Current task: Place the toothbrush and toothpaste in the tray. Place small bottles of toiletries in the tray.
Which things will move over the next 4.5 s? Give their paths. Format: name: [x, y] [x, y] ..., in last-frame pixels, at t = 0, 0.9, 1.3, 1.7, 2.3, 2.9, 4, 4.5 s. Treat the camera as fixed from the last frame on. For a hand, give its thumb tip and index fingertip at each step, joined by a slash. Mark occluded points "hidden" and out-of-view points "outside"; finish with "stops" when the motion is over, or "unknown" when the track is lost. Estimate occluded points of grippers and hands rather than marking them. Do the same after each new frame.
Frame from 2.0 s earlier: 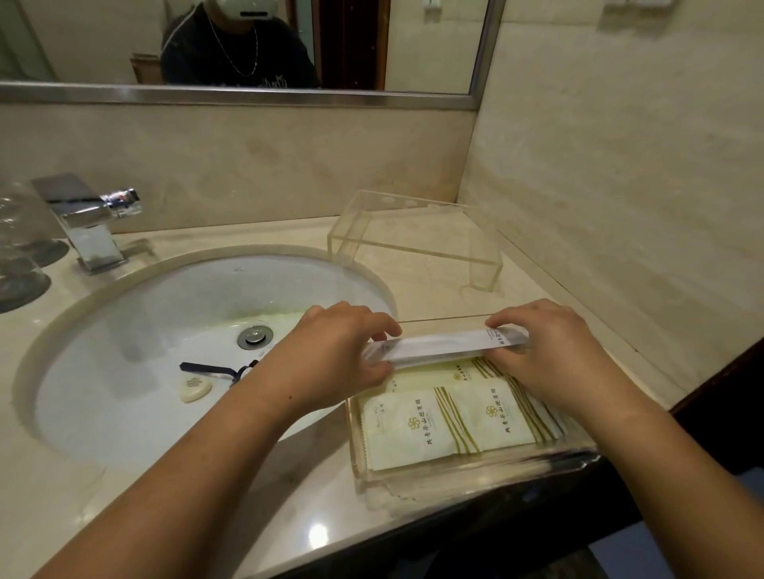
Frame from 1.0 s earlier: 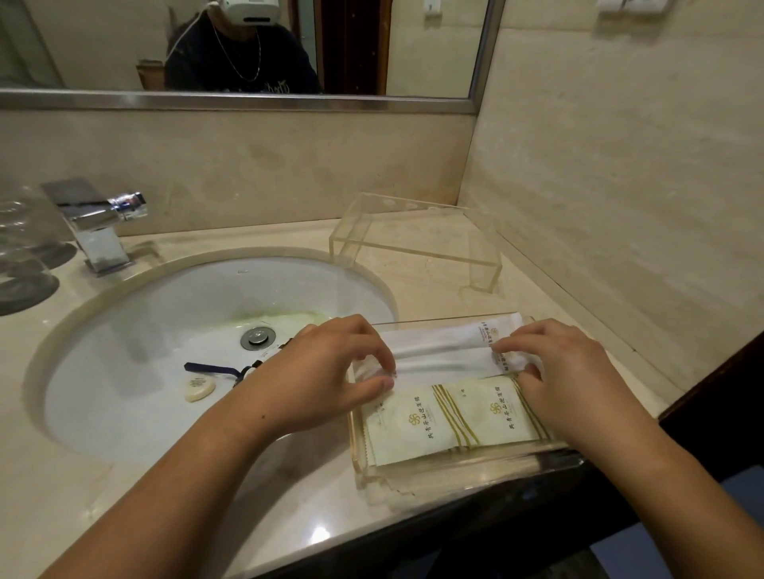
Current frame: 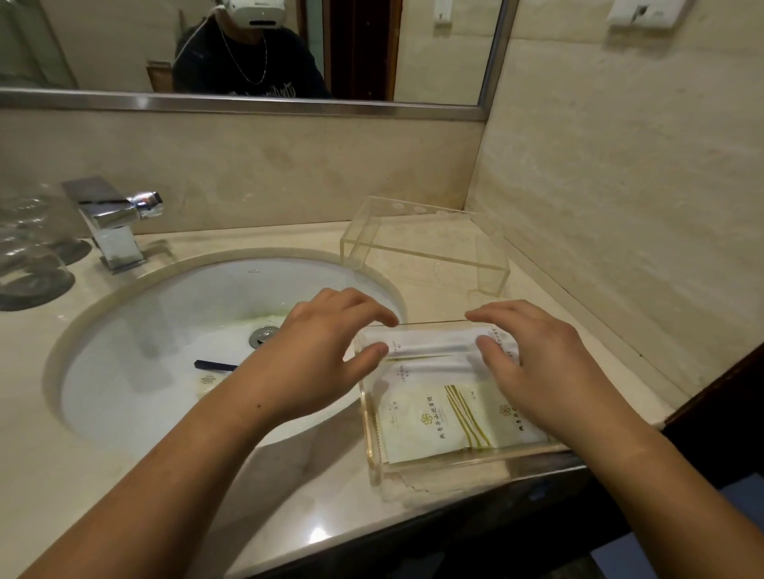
white toothbrush packet: [436, 343] [452, 341] stops
small dark bottle with white label: hidden hidden [284, 351] [287, 347] [281, 353] [310, 323] [417, 448] [417, 448]
small dark bottle with white label: hidden [252, 380] [261, 377] [261, 385] [250, 383] [351, 351] [500, 437] [499, 437]
left hand: [389, 342]/[400, 319] [230, 357]/[246, 340] [271, 351]/[283, 338] [280, 357]/[295, 351] [284, 362]/[293, 338] [300, 334]/[302, 303] [415, 453]/[415, 439] [412, 450]/[418, 435]
right hand: [482, 336]/[465, 310] [264, 350]/[251, 337] [263, 375]/[282, 366] [251, 371]/[280, 370] [274, 372]/[269, 353] [391, 360]/[386, 339] [530, 441]/[509, 427] [516, 444]/[506, 431]

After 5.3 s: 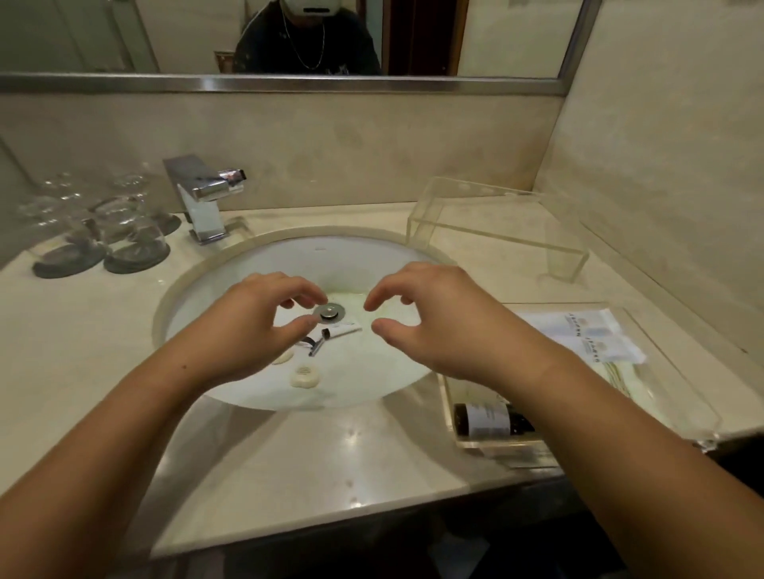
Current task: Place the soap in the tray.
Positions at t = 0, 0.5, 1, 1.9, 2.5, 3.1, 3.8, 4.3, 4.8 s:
small round wrapped soap: [283, 356] [283, 356] [279, 360] [297, 305] [457, 315] [587, 351] [646, 361] [649, 369] [653, 366]
small round wrapped soap: [306, 377] [306, 377] [298, 377] [328, 311] [498, 320] [646, 379] [653, 401] [644, 402] [645, 391]
left hand: [317, 319]/[327, 303] [277, 345]/[291, 333] [271, 368]/[294, 344] [300, 320]/[313, 292] [462, 340]/[481, 291] [595, 379]/[613, 328] [648, 384]/[660, 352] [643, 377]/[655, 359] [652, 358]/[652, 329]
right hand: [371, 319]/[362, 305] [310, 353]/[304, 342] [304, 373]/[286, 368] [314, 327]/[301, 300] [495, 335]/[506, 302] [665, 374]/[642, 359] [657, 403]/[656, 384] [641, 394]/[661, 390] [668, 353]/[665, 339]

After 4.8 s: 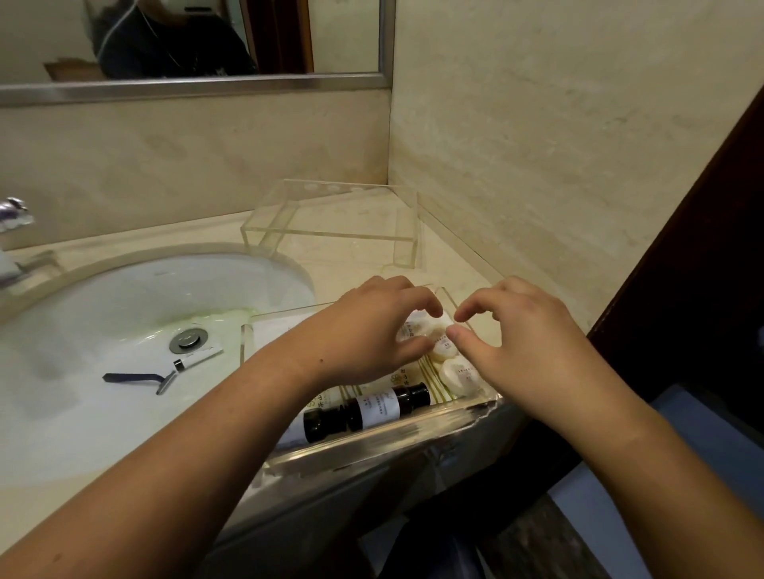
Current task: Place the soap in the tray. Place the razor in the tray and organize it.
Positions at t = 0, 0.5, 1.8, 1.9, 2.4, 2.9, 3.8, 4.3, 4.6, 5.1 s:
dark blue disposable razor: [140, 377] hidden [146, 390] [145, 393] [143, 379] [188, 315] [294, 335] [296, 335] [269, 237] [269, 237]
small white toothpaste tube with black cap: [198, 357] hidden [175, 369] [179, 376] [135, 347] [121, 328] [235, 337] [207, 352] [213, 358] [213, 358]
left hand: [440, 335]/[446, 306] [266, 311]/[273, 264] [143, 391]/[156, 374] [139, 392]/[154, 379] [135, 381]/[145, 376] [176, 320]/[190, 312] [269, 327]/[278, 308] [271, 332]/[277, 325] [250, 319]/[258, 301] [272, 455]/[241, 351]
right hand: [445, 329]/[449, 315] [275, 323]/[283, 278] [196, 372]/[192, 365] [201, 376]/[198, 369] [161, 350]/[160, 345] [212, 314]/[210, 292] [316, 335]/[317, 321] [305, 346]/[303, 335] [373, 359]/[369, 338] [409, 428]/[437, 336]

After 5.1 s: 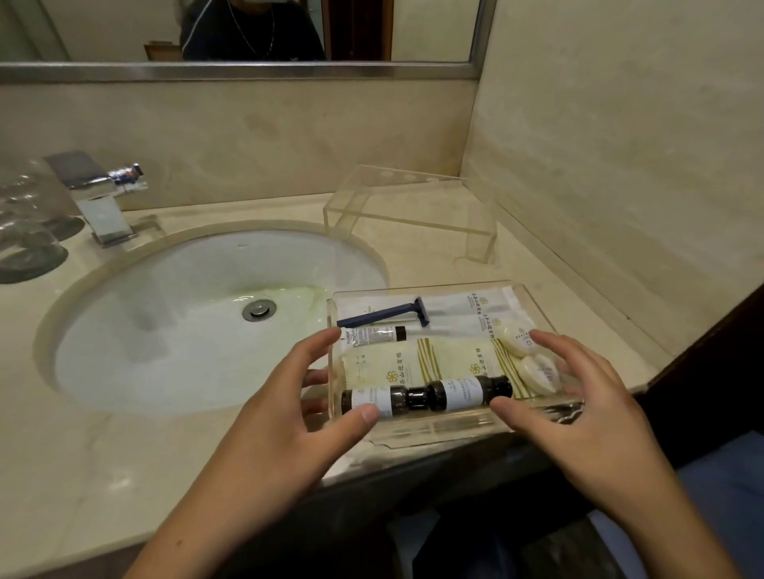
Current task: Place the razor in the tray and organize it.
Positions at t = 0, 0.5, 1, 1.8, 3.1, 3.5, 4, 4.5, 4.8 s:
clear acrylic tray: [444, 361] [418, 331] [401, 275] [405, 266] [407, 258] [409, 250] [407, 238] [409, 230] [409, 230]
left hand: [376, 419]/[342, 321] [365, 383]/[336, 283] [335, 304]/[333, 231] [364, 233]/[359, 213] [385, 230]/[374, 219] [385, 227]/[374, 219] [359, 258]/[355, 227] [370, 254]/[380, 228] [377, 254]/[388, 229]
right hand: [499, 415]/[525, 330] [455, 395]/[489, 316] [417, 323]/[452, 272] [418, 309]/[448, 268] [418, 295]/[448, 255] [422, 284]/[454, 245] [427, 271]/[460, 237] [418, 263]/[402, 230] [407, 269]/[397, 234]

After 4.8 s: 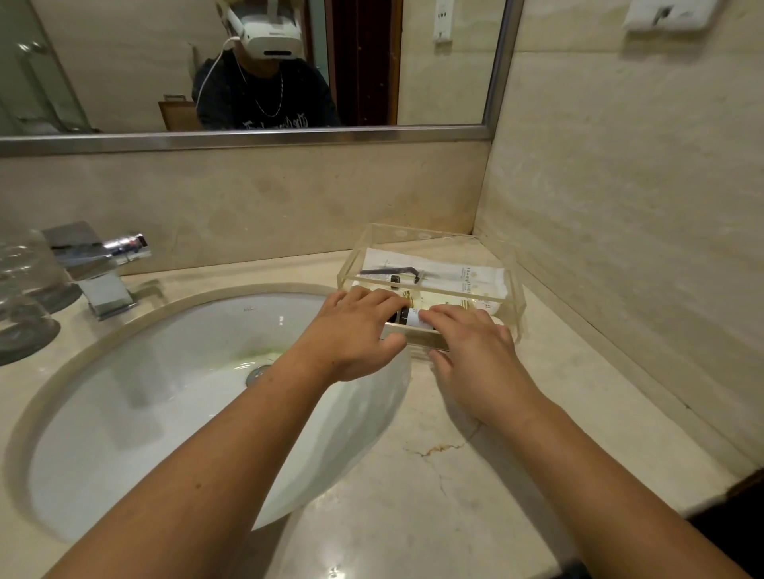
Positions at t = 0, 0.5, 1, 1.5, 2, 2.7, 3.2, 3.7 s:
clear acrylic tray: [430, 297] [430, 298] [430, 290] [432, 281] [434, 272] [434, 268] [434, 262] [430, 251]
clear acrylic tray cover: [432, 264] [432, 264] [432, 264] [432, 264] [436, 260] [442, 263] [443, 259] [436, 248]
left hand: [398, 330]/[408, 299] [386, 339]/[386, 296] [366, 324]/[385, 297] [370, 311]/[391, 287] [375, 305]/[370, 273] [374, 291]/[358, 265] [371, 289]/[362, 268] [388, 279]/[376, 261]
right hand: [432, 347]/[420, 308] [437, 353]/[427, 303] [471, 343]/[461, 316] [479, 339]/[445, 293] [476, 326]/[460, 290] [495, 309]/[510, 283] [439, 283]/[460, 278] [448, 280]/[476, 260]

